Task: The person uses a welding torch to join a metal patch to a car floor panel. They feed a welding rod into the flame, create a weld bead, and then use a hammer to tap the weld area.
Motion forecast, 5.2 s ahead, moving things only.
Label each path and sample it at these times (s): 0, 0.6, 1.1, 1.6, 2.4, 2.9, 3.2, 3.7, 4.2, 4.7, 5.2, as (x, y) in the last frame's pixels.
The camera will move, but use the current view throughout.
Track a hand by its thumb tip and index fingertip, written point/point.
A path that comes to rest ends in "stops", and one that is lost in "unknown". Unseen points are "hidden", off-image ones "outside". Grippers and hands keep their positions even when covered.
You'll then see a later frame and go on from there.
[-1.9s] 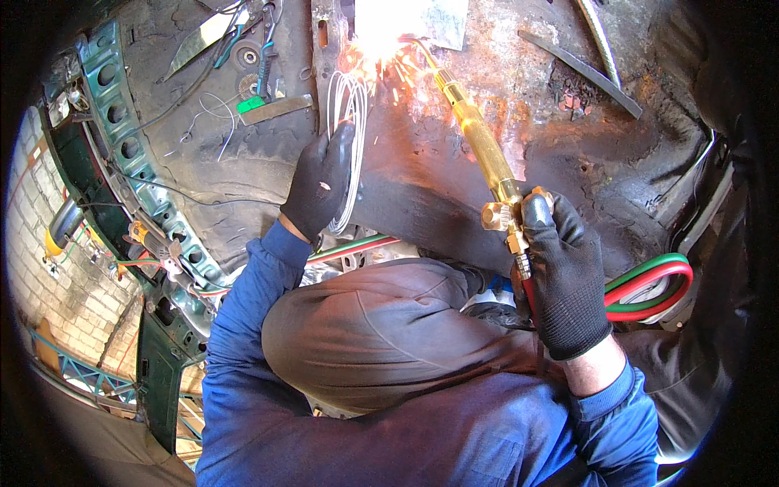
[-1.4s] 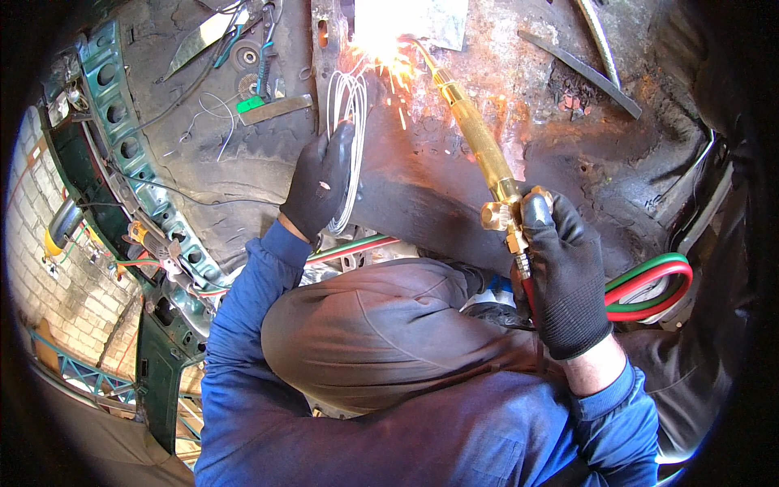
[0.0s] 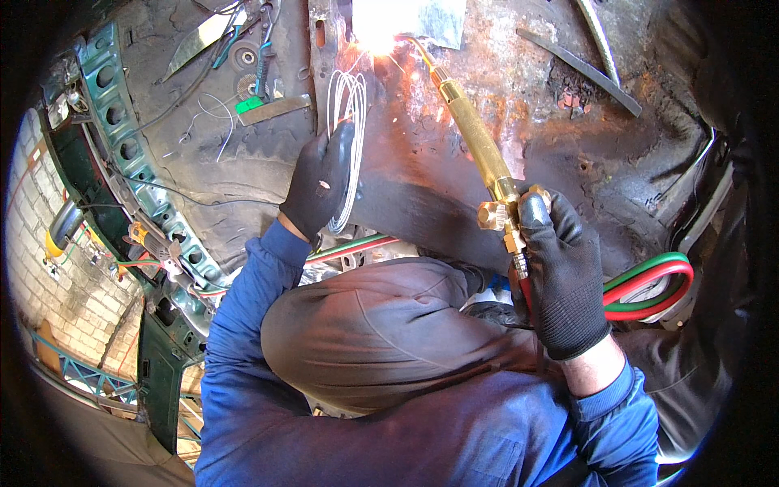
brass welding torch: (481, 146) (489, 165) (482, 147) stops
right hand: (524, 199)/(507, 198) (536, 220)/(518, 229) (531, 202)/(511, 210) (527, 198)/(512, 197) (529, 199)/(506, 203) (527, 198)/(507, 201) (529, 198)/(505, 202) (525, 198)/(506, 200) (525, 198)/(507, 206) (525, 199)/(507, 199) (526, 197)/(504, 198)

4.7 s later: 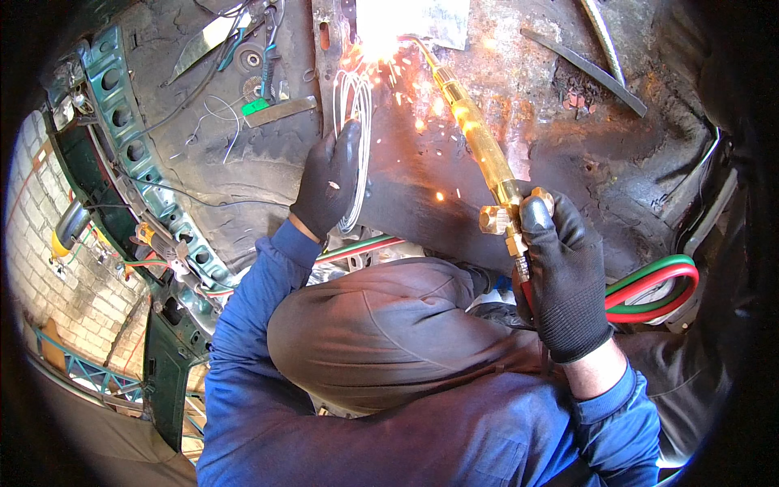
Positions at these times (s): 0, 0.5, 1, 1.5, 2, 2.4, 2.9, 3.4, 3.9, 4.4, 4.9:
brass welding torch: (482, 147) (481, 146) (478, 147) (480, 148) (536, 127) (563, 177) (467, 425) (505, 314) hidden hidden (520, 1)
coil of welding filler wire: (353, 145) (352, 145) (350, 145) (351, 145) (260, 201) (260, 244) (271, 220) (274, 222) (288, 195) (267, 217) (277, 206)
left hand: (352, 131)/(366, 131) (352, 131)/(367, 124) (350, 132)/(364, 133) (346, 134)/(361, 131) (281, 208)/(288, 190) (280, 224)/(277, 211) (300, 203)/(281, 184) (306, 202)/(270, 196) (311, 175)/(275, 178) (338, 169)/(297, 138) (349, 185)/(328, 141)
right hand: (530, 201)/(512, 201) (531, 199)/(508, 200) (526, 200)/(511, 207) (528, 200)/(511, 204) (566, 212)/(565, 186) (563, 281)/(583, 220) (444, 459)/(524, 360) (462, 404)/(573, 281) unknown

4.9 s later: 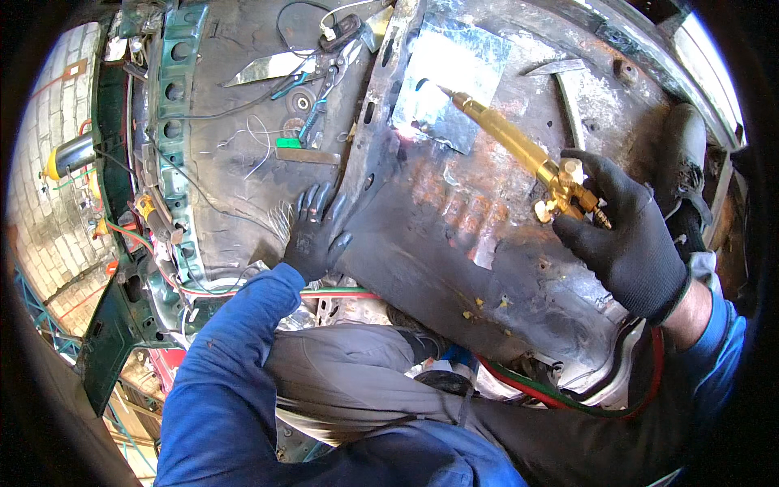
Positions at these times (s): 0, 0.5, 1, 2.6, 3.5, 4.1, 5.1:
brass welding torch: (512, 140) (498, 157) (512, 126) (470, 168) stops
left hand: (345, 237)/(341, 195) (400, 234)/(396, 189) (462, 251)/(454, 212) (468, 192)/(439, 147) stops
right hand: (562, 222)/(568, 165) (543, 237)/(548, 179) (575, 214)/(574, 148) (523, 226)/(525, 188) (521, 218)/(523, 190) (518, 215)/(521, 186) (517, 213)/(522, 186)

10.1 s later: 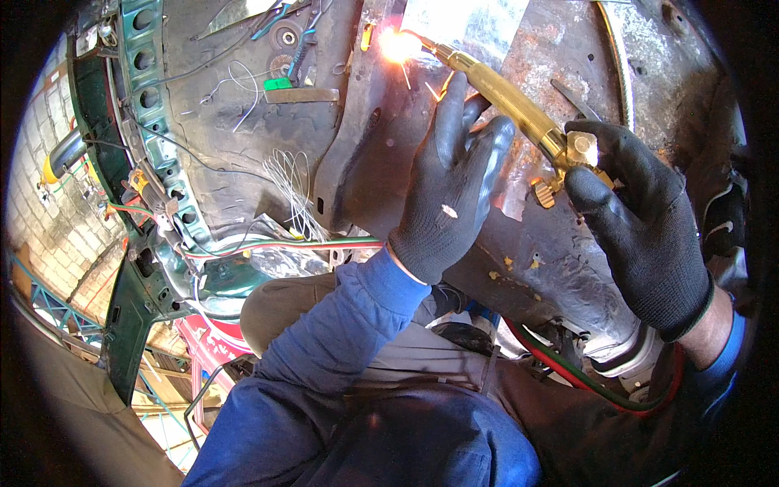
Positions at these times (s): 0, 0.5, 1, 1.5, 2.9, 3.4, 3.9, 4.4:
brass welding torch: (512, 103) (511, 104) (512, 104) (510, 105) (417, 198) (404, 194) (286, 235) (265, 250)
metal body hammer: (621, 57) (621, 57) (621, 57) (621, 57) (611, 48) (606, 49) (460, 100) (441, 96)
left hand: (497, 130)/(469, 74) (499, 133)/(465, 77) (495, 128)/(473, 75) (495, 133)/(471, 76) (435, 182)/(440, 165) (413, 195)/(422, 160) (296, 270)/(282, 206) (281, 281)/(266, 219)
right hand: (572, 173)/(570, 133) (571, 173)/(571, 133) (573, 172)/(572, 135) (572, 174)/(572, 131) (606, 96)/(634, 78) (595, 71)/(602, 83) (461, 127)/(477, 136) (430, 109)/(439, 119)

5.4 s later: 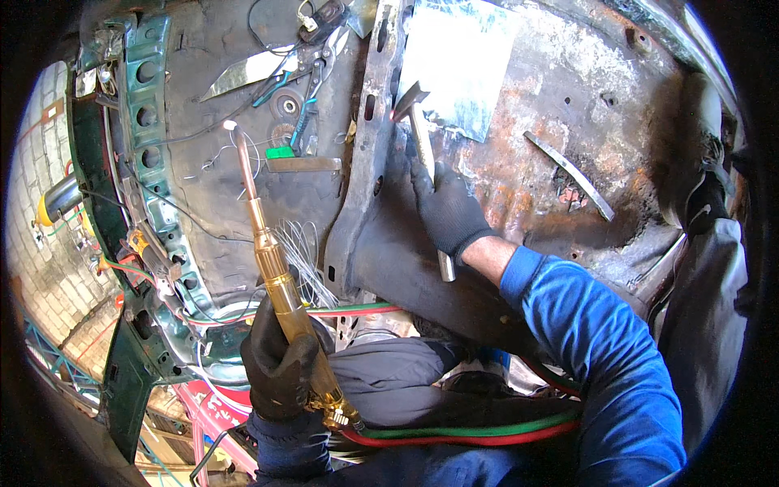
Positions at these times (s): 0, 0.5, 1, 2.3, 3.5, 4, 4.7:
brass welding torch: (288, 307) (270, 309) (269, 320) (268, 304) (286, 293) (291, 293) (277, 301)
metal body hammer: (426, 158) (571, 82) (592, 103) stops
flat metal file: (572, 172) (572, 172) (557, 167) (442, 133) (441, 131) (442, 131) (496, 185)
left hand: (311, 331)/(281, 277) (276, 318)/(260, 264) (261, 318)/(254, 262) (277, 311)/(264, 256) (288, 294)/(268, 240) (294, 293)/(273, 237) (277, 307)/(263, 245)
right hand: (417, 169)/(431, 181) (568, 109)/(575, 91) (553, 172)/(559, 157) (451, 152)/(441, 120) (464, 147)/(436, 120) (458, 143)/(439, 116) (498, 185)/(486, 155)

